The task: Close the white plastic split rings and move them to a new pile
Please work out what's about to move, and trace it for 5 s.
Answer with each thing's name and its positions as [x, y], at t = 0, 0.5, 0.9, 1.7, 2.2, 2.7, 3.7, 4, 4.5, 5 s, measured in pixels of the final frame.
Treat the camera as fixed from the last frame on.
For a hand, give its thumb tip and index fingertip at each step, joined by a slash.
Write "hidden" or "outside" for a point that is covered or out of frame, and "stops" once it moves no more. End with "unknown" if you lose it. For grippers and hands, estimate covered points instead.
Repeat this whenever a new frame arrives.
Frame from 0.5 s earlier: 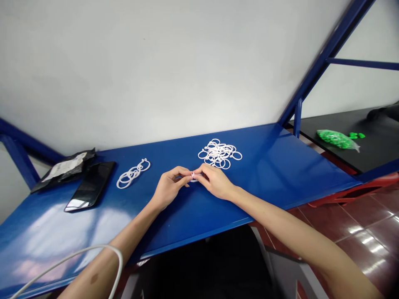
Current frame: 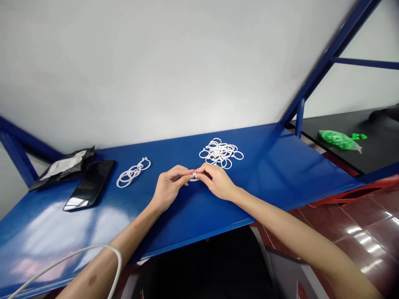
white plastic split ring: [194, 176] [193, 176] [196, 178] [218, 153] hidden hidden hidden hidden hidden hidden
left hand: [194, 176]/[194, 174] [193, 174]/[193, 173] [194, 180]/[198, 181] [154, 162]/[152, 163] [191, 174]/[192, 172] [193, 172]/[191, 173] [197, 176]/[197, 177] [196, 178]/[197, 178] [196, 179]/[198, 179] [192, 172]/[194, 168]
right hand: [195, 174]/[195, 177] [195, 175]/[194, 177] [198, 177]/[195, 182] [215, 155]/[212, 151] [199, 172]/[195, 167] [196, 177]/[196, 178] [199, 175]/[196, 178] [199, 176]/[196, 179] [199, 179]/[197, 181] [198, 171]/[197, 172]

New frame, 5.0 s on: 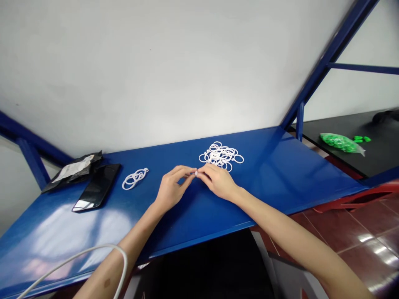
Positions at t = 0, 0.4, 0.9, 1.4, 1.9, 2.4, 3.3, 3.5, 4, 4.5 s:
white plastic split ring: [196, 173] [223, 153] hidden hidden hidden hidden hidden hidden hidden hidden
white plastic split ring: hidden hidden [170, 164] [195, 179] [195, 179] [197, 181] [223, 154] [224, 154] hidden hidden
white plastic split ring: hidden hidden hidden [151, 170] [151, 170] [151, 170] [151, 170] [152, 173] [171, 168] [191, 181]
left hand: [193, 175]/[196, 171] [149, 170]/[146, 166] [172, 164]/[173, 160] [197, 178]/[194, 178] [197, 178]/[194, 177] [196, 184]/[196, 182] [154, 175]/[160, 168] [156, 173]/[162, 171] [175, 174]/[180, 172] [195, 181]/[196, 177]
right hand: [199, 174]/[198, 175] [222, 155]/[221, 149] [206, 168]/[204, 164] [197, 180]/[195, 178] [198, 179]/[196, 178] [197, 183]/[197, 185] [222, 154]/[219, 152] [222, 155]/[220, 152] [205, 170]/[201, 166] [199, 180]/[196, 179]

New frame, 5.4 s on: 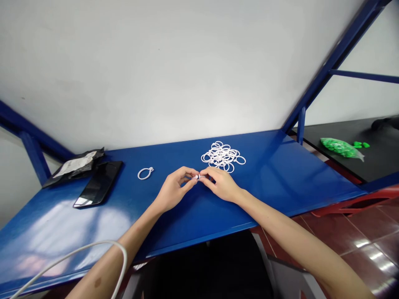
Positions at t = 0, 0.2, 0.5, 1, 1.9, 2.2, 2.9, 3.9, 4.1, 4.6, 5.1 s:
white plastic split ring: [197, 177] [197, 177] [198, 177] [198, 181] [225, 155] hidden hidden hidden hidden hidden hidden
white plastic split ring: [145, 174] [145, 174] [145, 174] [145, 174] [183, 175] [196, 176] [198, 179] [223, 150] hidden hidden hidden
left hand: [198, 180]/[198, 176] [197, 178]/[196, 175] [197, 178]/[195, 176] [199, 184]/[198, 184] [165, 168]/[167, 168] [194, 175]/[197, 173] [198, 180]/[198, 179] [182, 174]/[180, 166] stops
right hand: [200, 179]/[199, 178] [200, 179]/[198, 178] [200, 179]/[198, 178] [200, 184]/[198, 186] [222, 156]/[218, 152] [201, 179]/[197, 174] [200, 181]/[197, 182] [220, 158]/[218, 153] [209, 168]/[205, 167] [203, 181]/[201, 182] [203, 179]/[201, 180]

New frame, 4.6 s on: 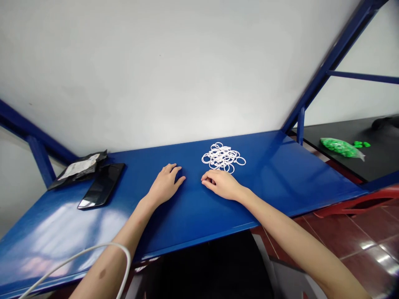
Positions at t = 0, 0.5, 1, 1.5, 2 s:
white plastic split ring: hidden hidden [222, 154] [202, 172] hidden
left hand: [184, 176]/[182, 168] [184, 177]/[181, 168] [183, 177]/[181, 168] [192, 177]/[193, 167] [207, 195]/[197, 203]
right hand: [204, 181]/[202, 183] [204, 180]/[202, 181] [223, 158]/[219, 157] [206, 176]/[204, 176] [201, 190]/[205, 201]

